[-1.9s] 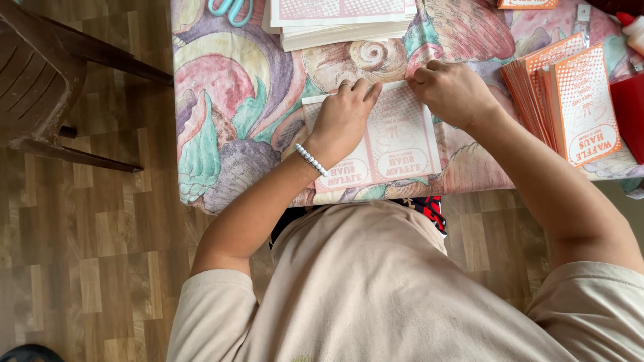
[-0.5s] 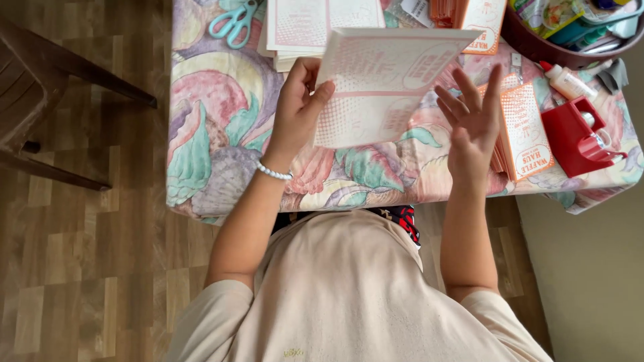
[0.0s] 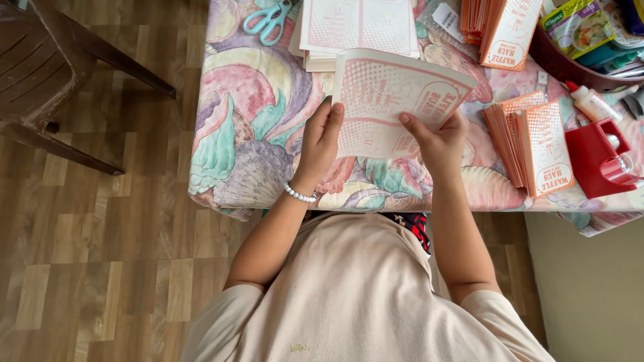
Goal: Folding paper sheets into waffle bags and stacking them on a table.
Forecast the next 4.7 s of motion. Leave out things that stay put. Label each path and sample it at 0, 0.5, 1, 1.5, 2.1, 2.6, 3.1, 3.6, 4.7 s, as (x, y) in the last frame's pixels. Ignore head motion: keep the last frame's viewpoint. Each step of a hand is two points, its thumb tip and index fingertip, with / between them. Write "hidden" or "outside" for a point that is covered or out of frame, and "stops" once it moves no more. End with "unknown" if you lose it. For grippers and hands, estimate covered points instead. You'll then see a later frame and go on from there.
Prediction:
printed waffle bag paper: (394, 106) (388, 149) (368, 150) stops
left hand: (336, 111)/(349, 106) (338, 139)/(332, 162) (307, 95)/(320, 86) (316, 101)/(323, 94) (320, 101)/(321, 104) (319, 99)/(329, 94) (316, 99)/(336, 96) (320, 104)/(322, 114) (311, 110)/(317, 108)
right hand: (399, 117)/(420, 101) (437, 111)/(463, 69) (380, 96)/(379, 90) (377, 96)/(377, 89) (387, 95)/(379, 96) (394, 96)/(383, 102) (397, 101)/(396, 112) (387, 102)/(387, 105) (384, 107)/(355, 101)

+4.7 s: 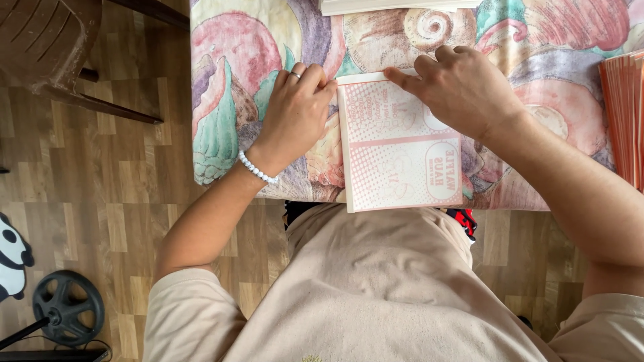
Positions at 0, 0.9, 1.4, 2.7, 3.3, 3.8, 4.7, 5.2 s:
printed waffle bag paper: (399, 140) (400, 141) (400, 139) (402, 141) (445, 130) (455, 144) (412, 225) (420, 184)
left hand: (324, 93)/(331, 89) (356, 108)/(371, 74) (363, 101)/(382, 69) (357, 81)/(381, 52) (346, 134)/(348, 97) (371, 146)/(374, 131) (394, 174)/(403, 199) (374, 199)/(355, 170)
right hand: (431, 80)/(388, 71) (419, 79)/(400, 66) (424, 79)/(390, 67) (497, 84)/(492, 55) (464, 130)/(487, 116) (484, 133)/(512, 129) (409, 199)/(416, 95) (436, 167)/(498, 90)

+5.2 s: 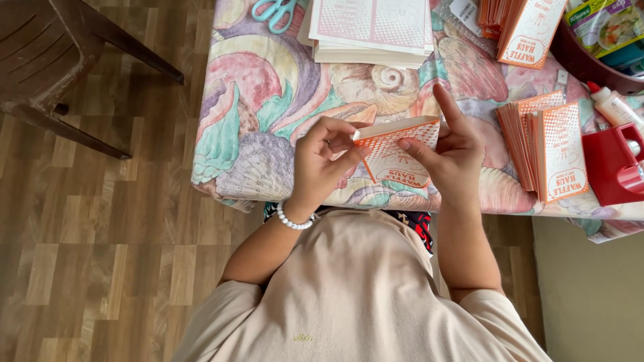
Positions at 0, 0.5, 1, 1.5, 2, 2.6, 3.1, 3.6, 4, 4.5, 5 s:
printed waffle bag paper: (397, 151) (399, 162) (388, 162) (370, 158) (379, 161) (378, 158) (394, 162) (389, 162) (383, 165) (387, 162) (390, 147)
left hand: (368, 151)/(354, 133) (371, 145)/(367, 123) (369, 143)/(381, 112) (374, 126)/(377, 99) (375, 131)/(369, 102) (365, 136)/(366, 130) (362, 135)/(366, 135) (362, 129)/(358, 95) (367, 129)/(322, 67) (360, 129)/(336, 77) (358, 122)/(356, 118)
right hand: (405, 148)/(442, 92) (417, 153)/(429, 142) (410, 177)/(433, 166) (406, 171)/(401, 155) (420, 182)/(413, 134) (409, 152)/(417, 136) (423, 146)/(438, 122) (424, 142)/(440, 138) (421, 159)/(435, 150) (425, 140)/(438, 128) (409, 110)/(448, 75)

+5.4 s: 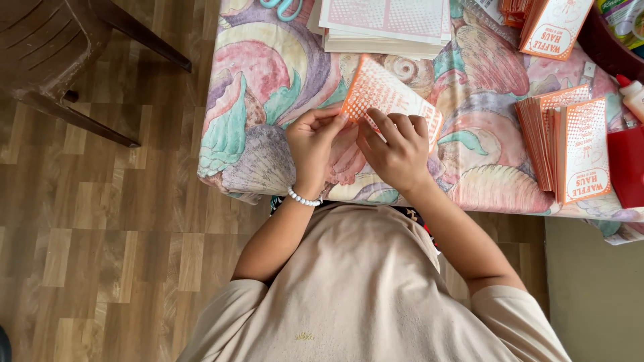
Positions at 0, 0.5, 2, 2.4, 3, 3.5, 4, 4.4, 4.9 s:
printed waffle bag paper: (390, 103) (381, 116) (381, 115) (381, 115) (379, 114) (382, 112) (385, 114) (430, 112) (607, 143)
left hand: (344, 112)/(340, 108) (348, 144)/(356, 118) (344, 144)/(352, 109) (344, 142)/(349, 112) (341, 145)/(349, 111) (338, 145)/(349, 113) (342, 146)/(351, 114) (348, 139)/(347, 89) (343, 121)/(339, 81)
right hand: (361, 122)/(363, 124) (362, 145)/(362, 146) (367, 105)/(368, 91) (410, 105)/(427, 82) (397, 144)/(385, 142) (367, 108)/(364, 98) (391, 100)/(404, 76) (451, 108)/(444, 102) (609, 124)/(612, 113)

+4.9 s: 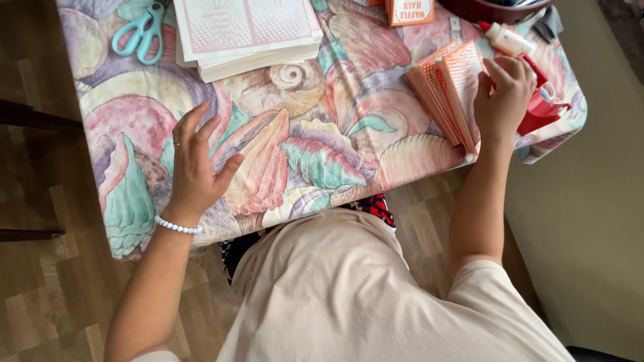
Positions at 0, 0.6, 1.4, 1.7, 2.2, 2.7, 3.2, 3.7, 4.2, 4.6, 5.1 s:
printed waffle bag paper: (485, 93) (479, 107) (487, 103) (480, 100) (470, 79) (474, 92) stops
printed waffle bag paper: (248, 22) (248, 22) (248, 22) (248, 22) (248, 22) (248, 22) (245, 2) outside outside outside (244, 14)
pile of folded orange waffle bags: (455, 96) (455, 96) (461, 96) (454, 90) (448, 71) (453, 82) stops
left hand: (242, 154)/(220, 117) (233, 148)/(211, 114) (225, 135)/(200, 104) (226, 140)/(200, 110) (215, 138)/(192, 112) (207, 140)/(189, 114) (214, 131)/(210, 116) (227, 61)/(241, 51) (245, 36)/(228, 20) (249, 60)/(250, 61) (247, 44)/(243, 49)
right hand: (486, 71)/(484, 61) (260, 58)/(251, 34) (472, 122)/(513, 102) (448, 119)/(476, 99) (461, 92)/(477, 77) (337, 67)/(344, 39) (267, 43)/(249, 48) (280, 16)/(281, 17) (265, 30)/outside (271, 12)/(276, 16) (265, 32)/(263, 30)

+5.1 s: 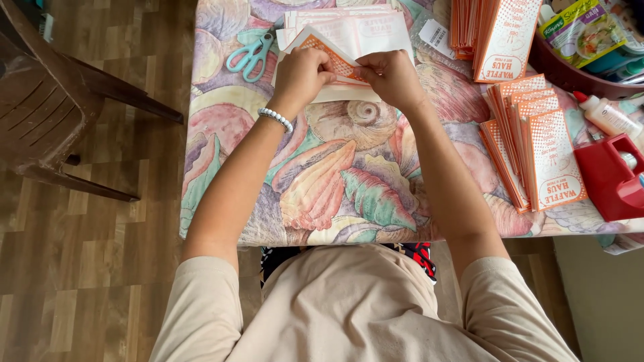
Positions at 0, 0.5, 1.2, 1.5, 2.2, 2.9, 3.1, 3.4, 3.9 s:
printed waffle bag paper: (342, 52) (351, 58) (370, 135) (349, 149) (351, 154) (356, 155) (358, 149) stops
left hand: (337, 76)/(332, 80) (348, 104)/(312, 74) (310, 140)/(302, 122) (294, 148)/(296, 141) (297, 154)/(302, 152) (295, 157)/(301, 152) (298, 151)/(299, 153) (292, 151)/(300, 154) (292, 153)/(302, 152)
right hand: (355, 69)/(354, 67) (349, 109)/(348, 113) (389, 142)/(411, 132) (389, 149)/(398, 173) (390, 155)/(421, 126) (395, 156)/(405, 138) (395, 153)/(411, 144) (394, 144)/(412, 128) (404, 147)/(417, 127)

